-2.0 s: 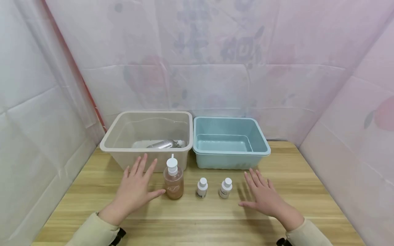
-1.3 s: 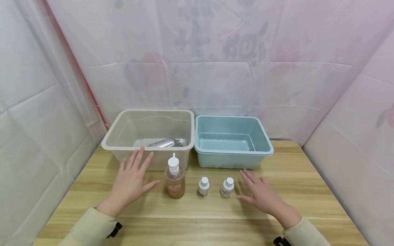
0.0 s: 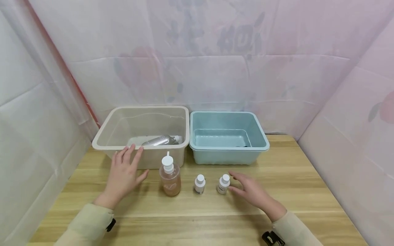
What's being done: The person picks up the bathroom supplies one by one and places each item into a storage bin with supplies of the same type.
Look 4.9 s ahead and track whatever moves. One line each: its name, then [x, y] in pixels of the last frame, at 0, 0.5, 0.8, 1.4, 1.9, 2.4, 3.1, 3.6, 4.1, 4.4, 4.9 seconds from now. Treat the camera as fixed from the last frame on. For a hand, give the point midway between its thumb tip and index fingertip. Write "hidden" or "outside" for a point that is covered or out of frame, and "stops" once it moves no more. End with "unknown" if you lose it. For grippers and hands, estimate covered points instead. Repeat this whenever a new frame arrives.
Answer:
small white bottle: [223, 184] [223, 184] [224, 184] [224, 185] [224, 185] [224, 185] [224, 182] [226, 178] [228, 176] stops
right hand: [234, 181] [230, 182] [228, 186] [227, 186] [227, 186] [227, 186] [227, 183] [229, 179] [232, 176] stops

